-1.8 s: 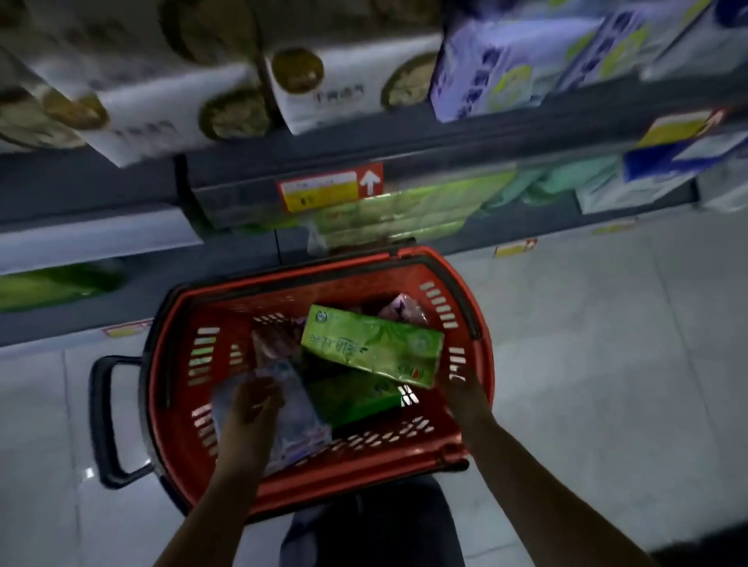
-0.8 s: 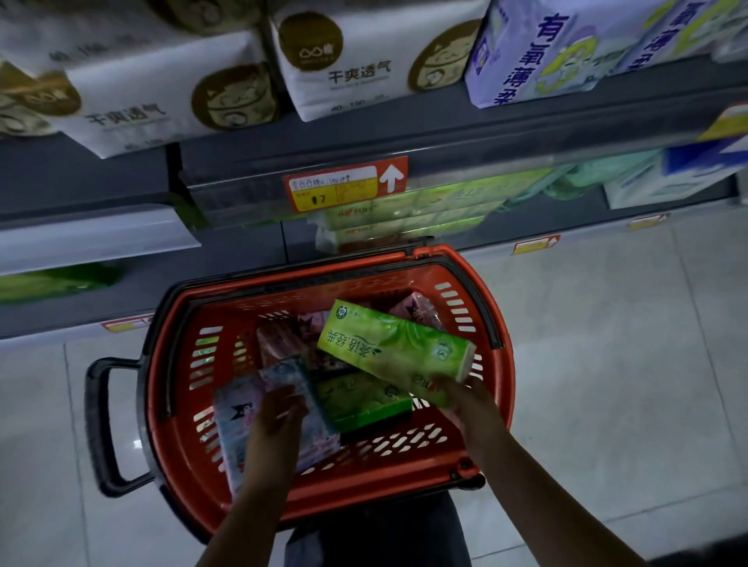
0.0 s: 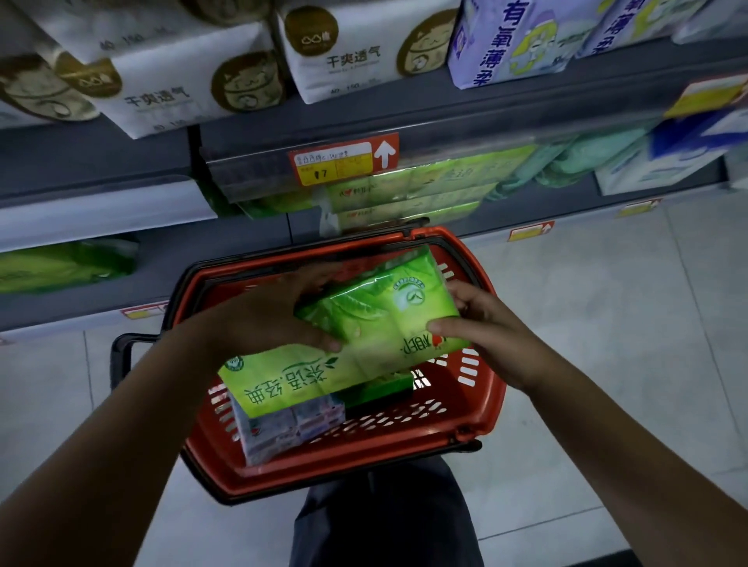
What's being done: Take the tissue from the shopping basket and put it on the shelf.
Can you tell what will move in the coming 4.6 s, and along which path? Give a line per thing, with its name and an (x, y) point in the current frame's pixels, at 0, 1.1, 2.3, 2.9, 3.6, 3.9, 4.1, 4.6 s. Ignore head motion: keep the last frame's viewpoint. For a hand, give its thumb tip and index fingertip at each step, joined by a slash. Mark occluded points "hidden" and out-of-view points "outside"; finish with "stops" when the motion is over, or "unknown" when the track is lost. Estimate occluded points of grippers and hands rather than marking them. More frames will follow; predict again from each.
green tissue pack: (345, 333) (301, 305) hidden hidden hidden hidden hidden hidden
left hand: (352, 353)/(352, 264) (171, 326)/(241, 281) unknown
right hand: (428, 327)/(420, 305) (502, 321)/(433, 316) unknown

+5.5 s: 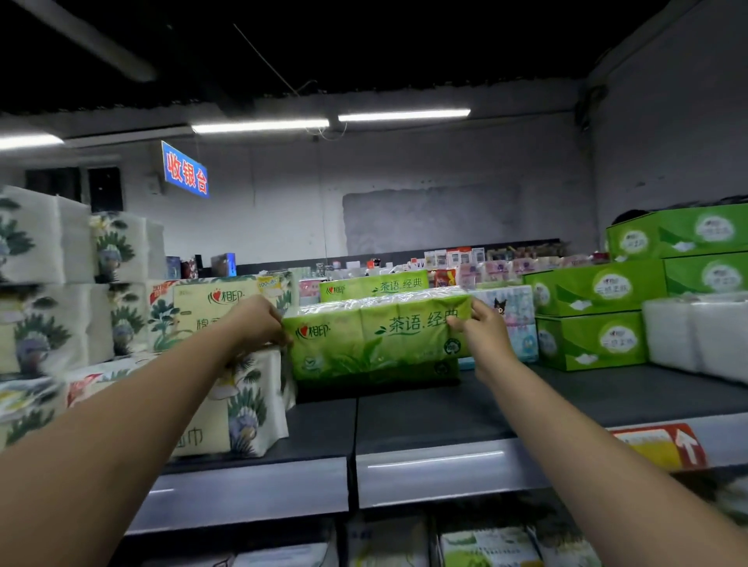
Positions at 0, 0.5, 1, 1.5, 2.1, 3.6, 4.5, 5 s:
green tissue pack: (376, 336) (372, 344) (374, 365) stops
left hand: (290, 339)/(283, 340) (289, 344)/(282, 335) (288, 343)/(286, 342) (285, 329)/(280, 337) (269, 288)/(254, 337) (203, 521)/(213, 515) outside outside
right hand: (450, 322)/(452, 300) (439, 326)/(447, 308) (438, 346)/(445, 335) (436, 346)/(459, 325) (459, 307)/(476, 300) (539, 410)/(534, 395) outside outside

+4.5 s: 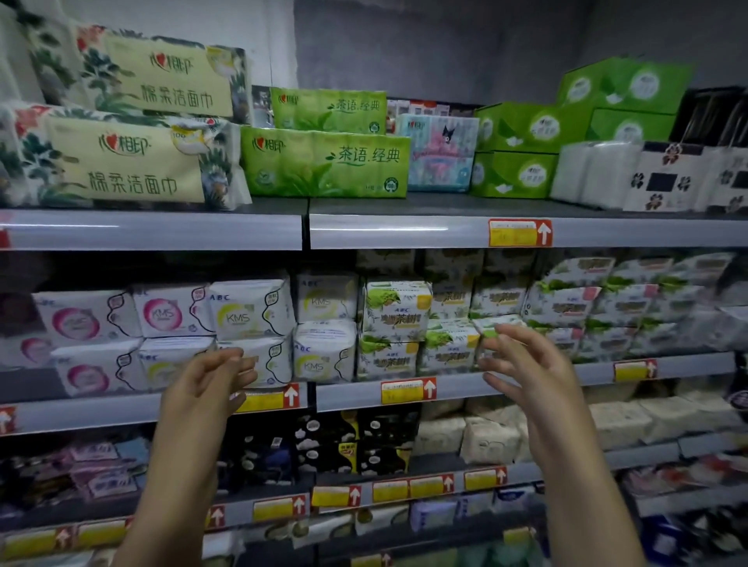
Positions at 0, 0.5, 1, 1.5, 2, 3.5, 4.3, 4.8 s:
left hand: (234, 356)/(247, 350) (213, 386)/(232, 380) (256, 464)/(264, 465) outside outside outside outside (305, 547)/(327, 544)
right hand: (499, 330)/(494, 322) (469, 366)/(465, 359) (433, 454)/(429, 444) (415, 558)/(416, 546) outside outside outside (399, 548)/(393, 553)

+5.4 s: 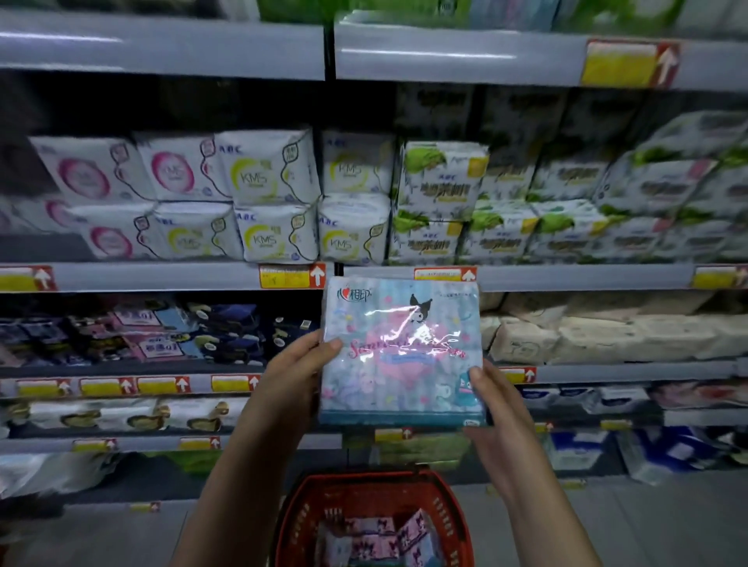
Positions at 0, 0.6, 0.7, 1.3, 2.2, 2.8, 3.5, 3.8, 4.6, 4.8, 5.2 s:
blue and pink Sanrio tissue pack: (402, 350) (385, 282) (381, 277) (515, 132) outside outside outside outside stops
left hand: (342, 345)/(352, 338) (306, 273)/(308, 255) (299, 270)/(310, 252) (445, 97)/(435, 106) outside outside outside outside outside outside outside
right hand: (465, 377)/(465, 362) (471, 315)/(454, 282) (467, 310)/(460, 280) (600, 172)/(610, 162) outside outside outside outside outside outside outside

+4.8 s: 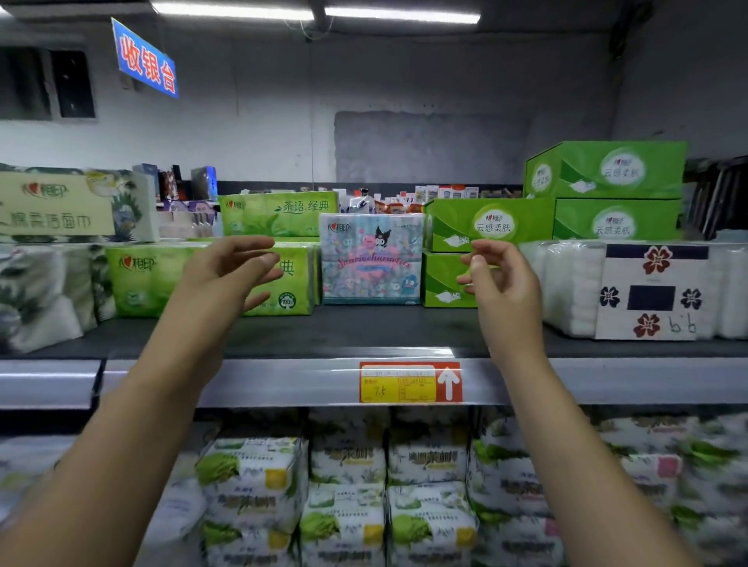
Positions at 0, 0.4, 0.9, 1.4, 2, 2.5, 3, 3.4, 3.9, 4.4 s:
left hand: (268, 254)/(277, 239) (206, 325)/(212, 304) (118, 433)/(134, 405) outside outside outside outside outside outside outside
right hand: (476, 252)/(471, 241) (490, 326)/(481, 307) (473, 417)/(457, 405) outside/(300, 562) outside outside outside outside outside outside

